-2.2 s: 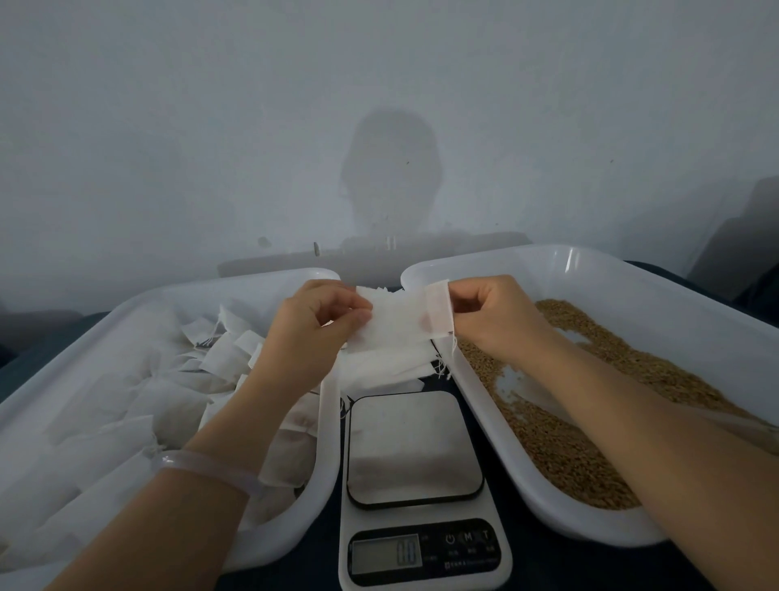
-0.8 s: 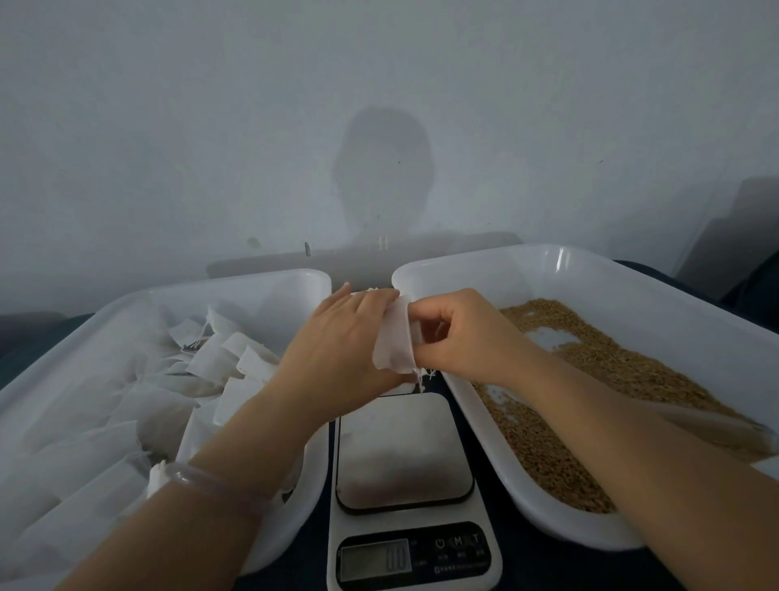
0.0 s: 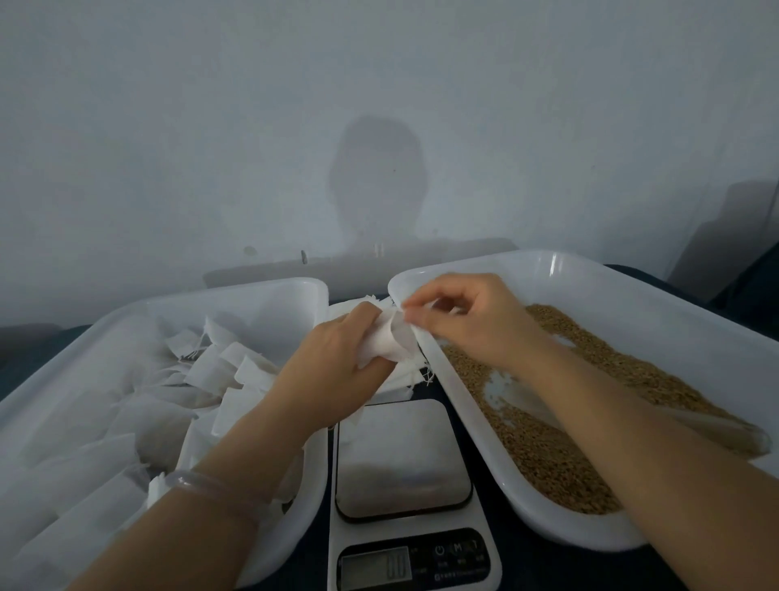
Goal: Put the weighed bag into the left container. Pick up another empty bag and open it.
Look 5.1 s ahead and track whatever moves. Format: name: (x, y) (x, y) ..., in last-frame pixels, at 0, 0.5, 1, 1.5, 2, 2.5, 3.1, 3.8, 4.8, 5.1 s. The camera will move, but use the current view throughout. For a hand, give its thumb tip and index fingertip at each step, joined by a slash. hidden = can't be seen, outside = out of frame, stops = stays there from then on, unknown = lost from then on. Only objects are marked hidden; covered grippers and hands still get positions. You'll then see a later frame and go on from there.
white drawstring filter bag: (387, 340) (372, 342) (374, 342) (373, 343) (369, 344) (371, 344) (375, 345) (539, 344) (541, 355) (539, 352)
clear plastic scoop: (542, 406) (601, 411) (583, 310) (509, 341) (575, 410) (600, 399) (616, 373) (688, 304) (607, 286) (615, 288)
left hand: (394, 346)/(376, 345) (397, 326)/(389, 335) (394, 330)/(381, 335) (393, 328)/(383, 335) (391, 324)/(382, 338) (392, 330)/(385, 337) (403, 328)/(391, 330) (598, 356)/(544, 326) (598, 350)/(530, 333) (593, 351)/(529, 333)
right hand: (414, 299)/(411, 301) (647, 444)/(638, 423) (602, 338)/(606, 304) (549, 364)/(522, 338) (647, 392)/(589, 393) (652, 396)/(625, 379) (685, 377)/(649, 351) outside/(714, 260) (676, 243)/(625, 223) (677, 247)/(636, 228)

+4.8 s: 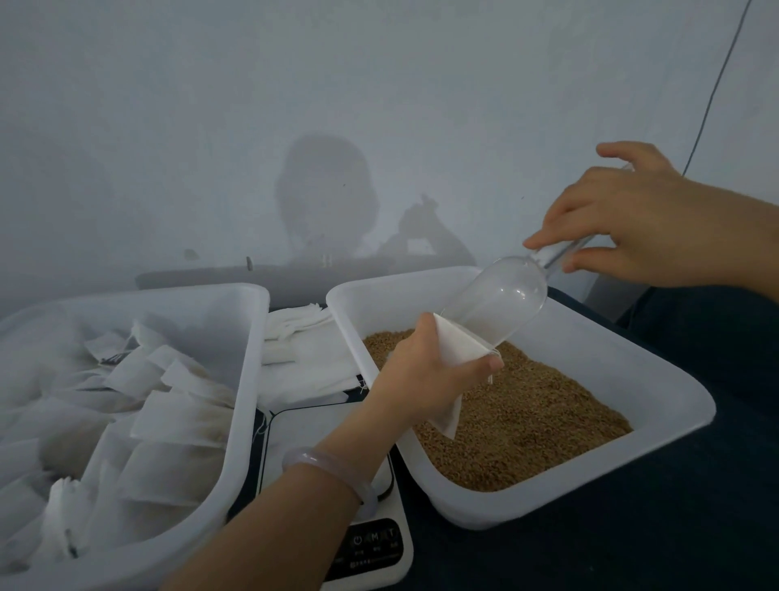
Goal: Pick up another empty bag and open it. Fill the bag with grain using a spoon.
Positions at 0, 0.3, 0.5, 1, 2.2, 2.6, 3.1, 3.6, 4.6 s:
white drawstring filter bag: (458, 357) (455, 355) (447, 347) (433, 341) (454, 364) (450, 367) (419, 350) (301, 380) (309, 404)
clear plastic scoop: (505, 296) (510, 297) (548, 294) (507, 422) (518, 305) (541, 366) (550, 417) stops
left hand: (502, 353)/(450, 338) (498, 353)/(447, 338) (473, 348)/(440, 332) (457, 341)/(429, 330) (491, 363)/(456, 347) (463, 346)/(457, 358) (452, 304)/(443, 323) (318, 339)/(300, 370) (309, 404)/(309, 383)
right hand: (562, 264)/(525, 245) (561, 267)/(533, 250) (600, 277)/(584, 249) (546, 402)/(526, 385) (572, 297)/(544, 268) (601, 376)/(575, 352) (433, 359)/(413, 346) (282, 377)/(307, 363) (323, 403)/(324, 398)

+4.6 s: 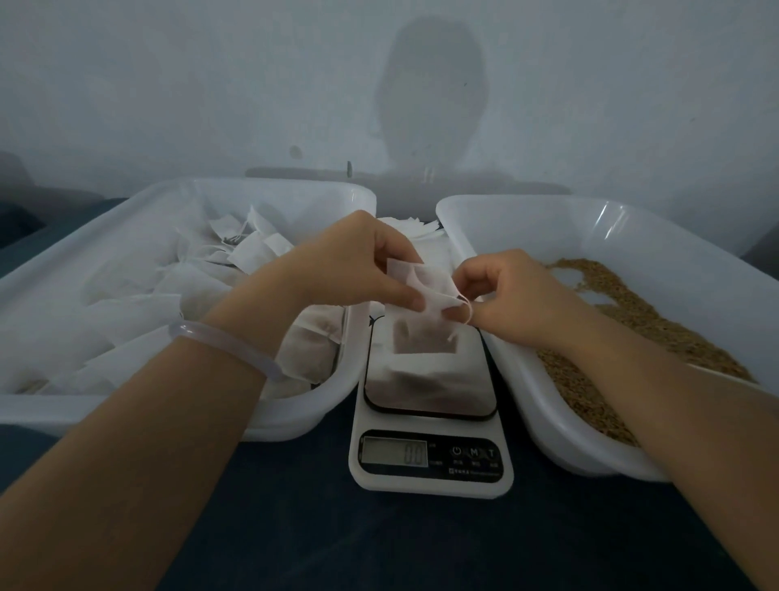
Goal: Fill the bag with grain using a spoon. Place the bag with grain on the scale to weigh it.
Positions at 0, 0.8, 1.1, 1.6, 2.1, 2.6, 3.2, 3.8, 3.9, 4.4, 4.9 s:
white drawstring filter bag: (425, 310) (435, 320) (436, 324) (437, 317) (438, 317) (435, 320) (440, 310) (456, 288) (461, 288) (451, 276) (449, 274)
clear plastic scoop: (718, 374) (718, 374) (718, 374) (718, 374) (718, 374) (718, 374) (718, 374) (718, 374) (718, 374) (631, 364) (627, 366)
left hand: (425, 309)/(428, 288) (447, 307)/(430, 299) (448, 311)/(429, 303) (449, 329)/(433, 305) (451, 329)/(435, 306) (421, 318)/(422, 310) (469, 310)/(440, 274) (449, 325)/(467, 279) (446, 327)/(459, 293) (443, 306)/(453, 288) (446, 304)/(454, 285)
right hand: (437, 313)/(444, 306) (437, 322)/(433, 289) (445, 316)/(437, 302) (434, 336)/(430, 292) (435, 335)/(430, 290) (437, 327)/(436, 288) (452, 276)/(443, 278) (459, 302)/(453, 270) (472, 301)/(460, 269) (689, 406)/(671, 368) (679, 389)/(675, 369)

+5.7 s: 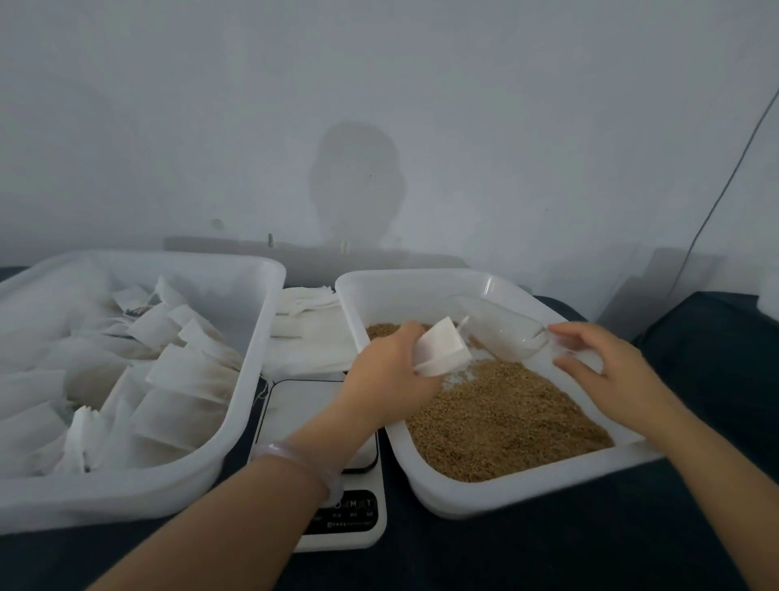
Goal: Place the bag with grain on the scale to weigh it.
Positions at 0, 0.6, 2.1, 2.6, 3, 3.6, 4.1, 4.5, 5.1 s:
white drawstring filter bag: (438, 351) (434, 343) (395, 291) (308, 325) (323, 365) (316, 378) (314, 382) (313, 380) (320, 378)
clear plastic scoop: (511, 331) (522, 287) (484, 418) (429, 416) stops
left hand: (436, 368)/(425, 346) (434, 363)/(416, 347) (404, 313)/(399, 283) (328, 352)/(337, 332) (337, 383)/(335, 339) (308, 349)/(317, 342) (307, 364)/(320, 344) (306, 365)/(324, 324) (309, 369)/(323, 323)
right hand: (553, 361)/(544, 332) (589, 284)/(565, 260) (524, 422)/(521, 404) (303, 353)/(291, 316) (327, 359)/(329, 355) (312, 374)/(325, 366) (306, 390)/(308, 359) (310, 386)/(310, 352) (315, 385)/(319, 358)

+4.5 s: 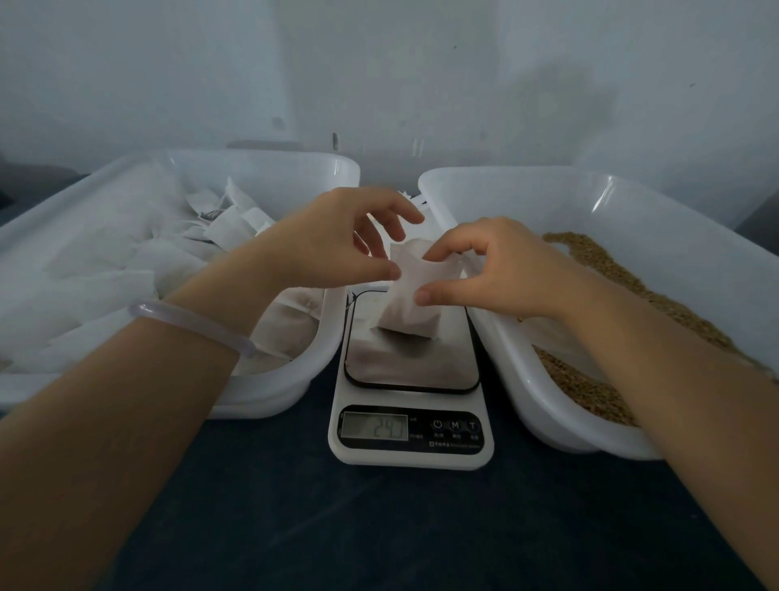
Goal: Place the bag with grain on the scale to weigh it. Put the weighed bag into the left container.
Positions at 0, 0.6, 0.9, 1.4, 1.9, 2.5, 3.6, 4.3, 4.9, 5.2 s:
white drawstring filter bag: (414, 290) (416, 289) (407, 273) (273, 208) (216, 343) hidden hidden hidden hidden hidden
white drawstring filter bag: hidden hidden hidden (397, 253) (397, 253) (397, 253) (446, 191) (438, 222) (423, 212) (424, 208)
left hand: (399, 273)/(423, 223) (403, 278)/(422, 221) (419, 280)/(397, 267) (258, 194)/(259, 186) (196, 320)/(188, 312) (351, 242)/(371, 229) (409, 158)/(394, 173) (453, 240)/(416, 99) (415, 210)/(392, 229) (433, 217)/(395, 225)
right hand: (418, 295)/(405, 258) (412, 297)/(412, 266) (409, 259)/(407, 239) (445, 215)/(448, 174) (446, 219)/(444, 186) (440, 249)/(431, 245) (457, 169)/(442, 184) (446, 215)/(451, 205) (445, 223)/(465, 220) (438, 223)/(429, 216)

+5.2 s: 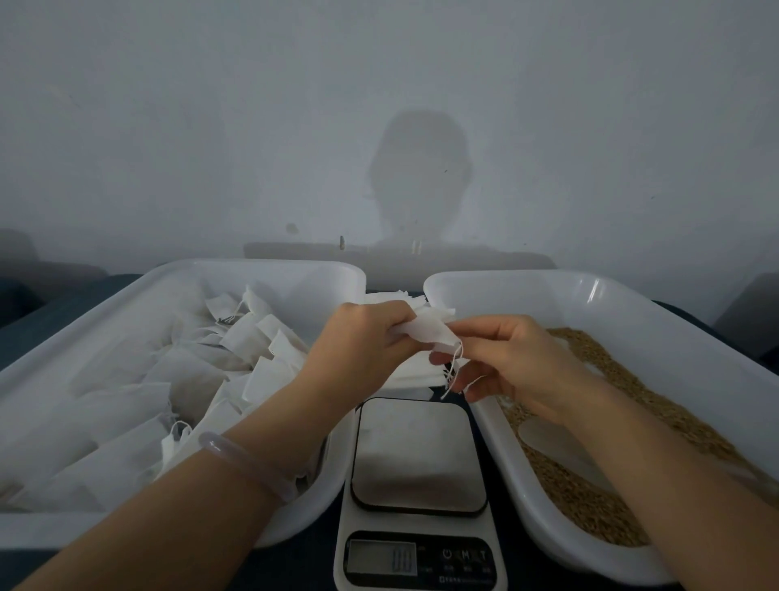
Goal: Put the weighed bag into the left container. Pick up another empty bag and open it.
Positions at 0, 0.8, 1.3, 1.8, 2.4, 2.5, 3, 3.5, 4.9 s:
clear plastic scoop: (566, 451) (566, 451) (566, 451) (566, 451) (591, 405) (584, 421) (616, 440) (623, 425) (750, 361)
white drawstring filter bag: (426, 329) (447, 346) (442, 355) (428, 336) (430, 342) (427, 343) (426, 346) (426, 348) (592, 383)
left hand: (434, 337)/(400, 343) (437, 365)/(400, 345) (464, 411)/(446, 306) (441, 351)/(416, 337) (453, 360)/(422, 349) (452, 362)/(422, 350) (450, 362)/(416, 352) (454, 367)/(421, 352) (641, 406)/(602, 365)
right hand: (439, 343)/(431, 341) (456, 350)/(442, 348) (443, 356)/(437, 360) (522, 347)/(522, 343) (630, 437)/(624, 405) (623, 443)/(614, 415) (665, 456)/(649, 433) (685, 437)/(654, 406) outside/(754, 318)

